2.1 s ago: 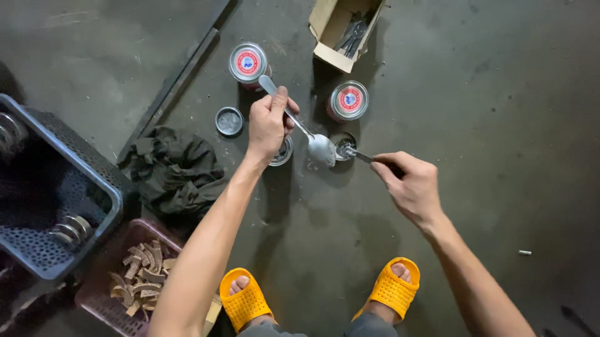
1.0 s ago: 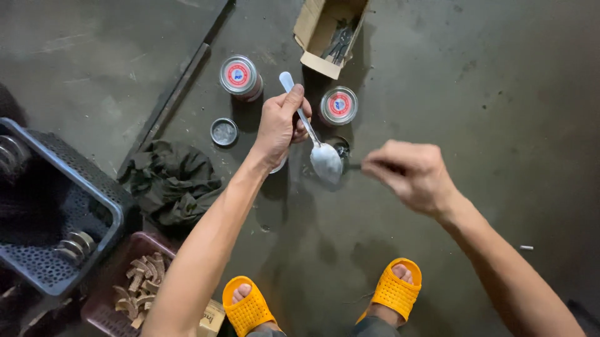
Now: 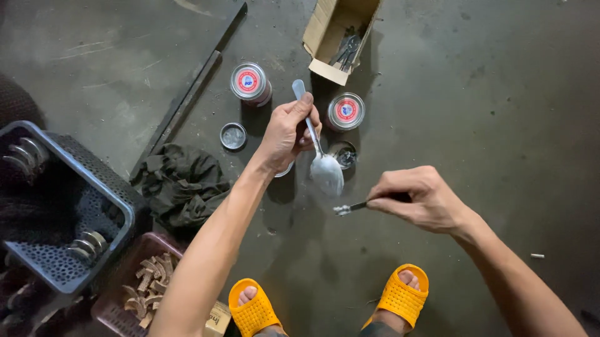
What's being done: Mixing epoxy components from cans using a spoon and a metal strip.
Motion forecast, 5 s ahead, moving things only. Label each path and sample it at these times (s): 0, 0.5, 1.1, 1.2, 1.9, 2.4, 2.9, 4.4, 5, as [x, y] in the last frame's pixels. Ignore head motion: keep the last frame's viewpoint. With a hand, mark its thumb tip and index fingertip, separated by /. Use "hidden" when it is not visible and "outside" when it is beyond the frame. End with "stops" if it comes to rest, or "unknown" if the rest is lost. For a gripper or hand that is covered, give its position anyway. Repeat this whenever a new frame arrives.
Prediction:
metal spoon: [315, 139] [317, 142] [323, 136] [323, 134] [326, 133] [312, 143] [324, 149] [324, 143] [322, 141]
thin metal strip: [371, 203] [377, 176] [363, 168] [371, 197] [392, 193] [411, 177] [356, 176] hidden hidden
left hand: [306, 93]/[316, 121] [310, 95]/[320, 124] [317, 97]/[327, 124] [316, 96]/[328, 124] [315, 102]/[322, 125] [295, 109]/[307, 127] [326, 114]/[329, 140] [325, 110]/[326, 138] [315, 106]/[320, 135]
right hand: [371, 199]/[370, 203] [379, 176]/[378, 179] [369, 164]/[366, 169] [381, 195]/[380, 200] [400, 196]/[400, 191] [414, 187]/[409, 178] [378, 174]/[380, 175] [389, 189]/[384, 186] [377, 203]/[389, 199]

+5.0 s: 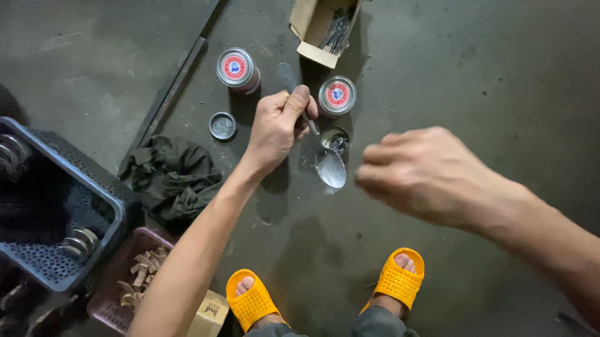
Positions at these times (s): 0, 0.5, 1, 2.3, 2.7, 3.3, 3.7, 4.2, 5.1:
metal spoon: [312, 126] [315, 128] [314, 129] [301, 126] [282, 136] [288, 140] [291, 141] [293, 141] [279, 132]
thin metal strip: hidden hidden hidden [356, 142] [346, 146] [350, 141] [348, 139] [348, 133] [389, 164]
left hand: [303, 90]/[311, 120] [307, 91]/[316, 122] [311, 92]/[316, 119] [297, 84]/[303, 110] [272, 107]/[288, 130] [280, 113]/[294, 133] [283, 115]/[296, 133] [286, 117]/[299, 135] [257, 105]/[274, 120]
right hand: [369, 186]/[382, 182] [376, 156]/[377, 156] [371, 151]/[372, 153] [379, 141]/[391, 143] [354, 153]/[350, 148] [361, 147]/[356, 147] [360, 150]/[358, 146] [361, 136]/[358, 139] [384, 187]/[382, 163]

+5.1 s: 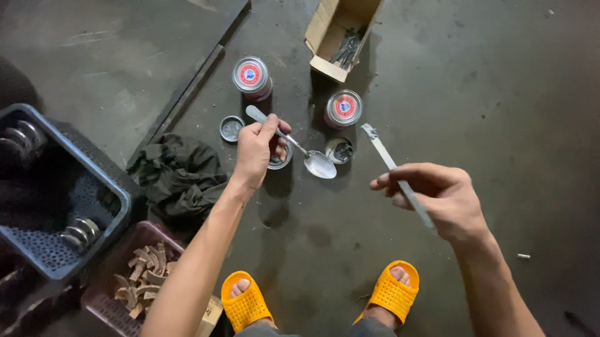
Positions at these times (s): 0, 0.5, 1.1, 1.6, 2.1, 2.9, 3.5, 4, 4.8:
metal spoon: [292, 141] [305, 158] [302, 139] [315, 172] [305, 168] [312, 154] [308, 150] stops
thin metal strip: [398, 177] [400, 179] [397, 176] [362, 175] [392, 179] [366, 191] [351, 200] [351, 197] [360, 207]
left hand: [274, 115]/[288, 130] [299, 115]/[306, 140] [298, 131]/[302, 135] [309, 122]/[304, 148] [298, 126]/[303, 149] [311, 113]/[310, 140] [305, 111]/[308, 142] stops
right hand: [393, 198]/[391, 175] [388, 182]/[381, 177] [437, 225]/[398, 175] [367, 174]/[361, 173] [410, 192]/[399, 186] [358, 187]/[346, 186] [352, 193]/[340, 196] [351, 188]/[338, 194] [354, 202]/[345, 210]

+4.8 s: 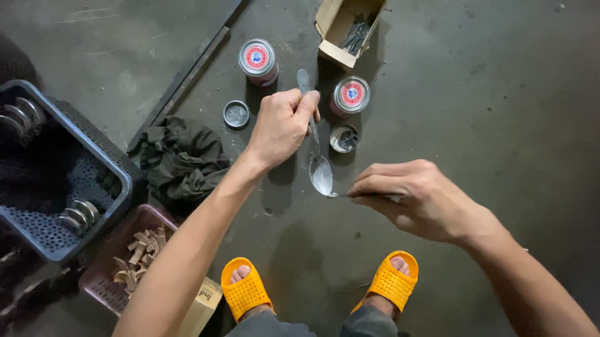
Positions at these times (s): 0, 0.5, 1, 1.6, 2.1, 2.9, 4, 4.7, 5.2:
metal spoon: [313, 134] [316, 131] [313, 130] [312, 130] [302, 132] [307, 149] [303, 158] [313, 160] [321, 160]
thin metal strip: [367, 195] [363, 174] [373, 186] [364, 198] [403, 177] [375, 164] [376, 165] [378, 163] [376, 168]
left hand: [312, 92]/[313, 124] [316, 93]/[318, 126] [314, 93]/[316, 125] [310, 87]/[314, 122] [298, 99]/[301, 119] [275, 168]/[285, 160] [276, 176]/[283, 164] [287, 178]/[295, 170] [295, 180]/[303, 174]
right hand: [362, 190]/[353, 198] [356, 171]/[348, 176] [360, 181]/[349, 188] [362, 191]/[358, 203] [396, 191]/[382, 175] [380, 179]/[377, 167] [380, 177]/[379, 169] [380, 174]/[378, 166] [377, 176]/[373, 169]

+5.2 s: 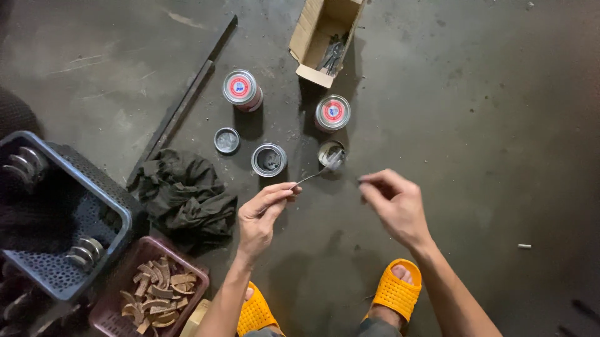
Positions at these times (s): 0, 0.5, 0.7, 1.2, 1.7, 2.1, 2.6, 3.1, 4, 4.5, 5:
metal spoon: [307, 178] [290, 177] [292, 181] [293, 173] [305, 182] [298, 181] [243, 174] [267, 180] [379, 225] [371, 242] [375, 233]
thin metal strip: [361, 181] [360, 179] [351, 182] [368, 170] [347, 197] [358, 168] [348, 154] [348, 170] stops
open light-blue epoxy can: [269, 160] [269, 160] [269, 160] [269, 160] [269, 160] [269, 160] [269, 160] [269, 160] [267, 173] [252, 250] [252, 259]
left hand: [284, 199]/[292, 193] [264, 200]/[269, 188] [270, 203]/[274, 190] [276, 202]/[289, 195] [287, 216]/[302, 202] [281, 207]/[296, 198] [235, 202]/[241, 194] [263, 209]/[266, 195] [277, 188]/[250, 168] [268, 280]/[243, 222] [262, 291]/[245, 233]
right hand: [364, 188]/[359, 182] [364, 188]/[362, 180] [351, 188]/[348, 180] [377, 183]/[375, 175] [357, 199]/[354, 198] [365, 174]/[363, 170] [356, 156]/[355, 156] [323, 200]/[320, 199] [379, 227]/[369, 211] [385, 242]/[367, 232] [392, 231]/[387, 225]

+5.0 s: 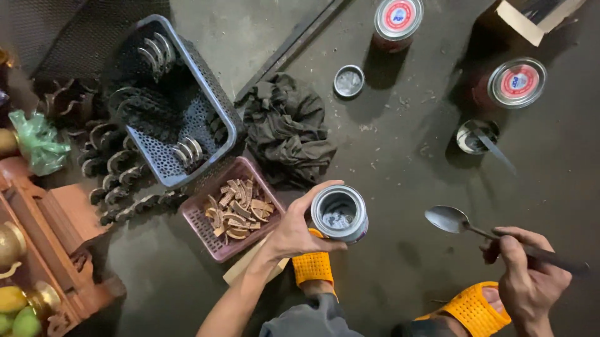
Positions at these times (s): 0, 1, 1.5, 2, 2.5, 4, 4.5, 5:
metal spoon: [497, 238] [490, 217] [510, 233] [400, 151] [411, 127] stops
thin metal strip: [495, 152] [495, 152] [495, 152] [495, 152] [480, 146] [521, 206] [488, 197] [484, 216]
open light-blue epoxy can: [339, 213] [355, 233] [341, 211] [339, 204] [333, 199] [399, 165] [408, 180] [404, 188]
left hand: [343, 249]/[340, 185] [347, 261]/[366, 209] [342, 242]/[335, 183] [343, 231]/[337, 183] [341, 226]/[337, 177] [384, 183]/[421, 142] [386, 193]/[440, 152] [382, 201]/[428, 162]
right hand: [508, 240]/[500, 231] [471, 237]/[466, 227] [471, 234]/[461, 220] [384, 178]/[383, 158] [482, 158]/[490, 143] [534, 225]/[522, 206] [499, 227]/[481, 191] [495, 238]/[475, 215]

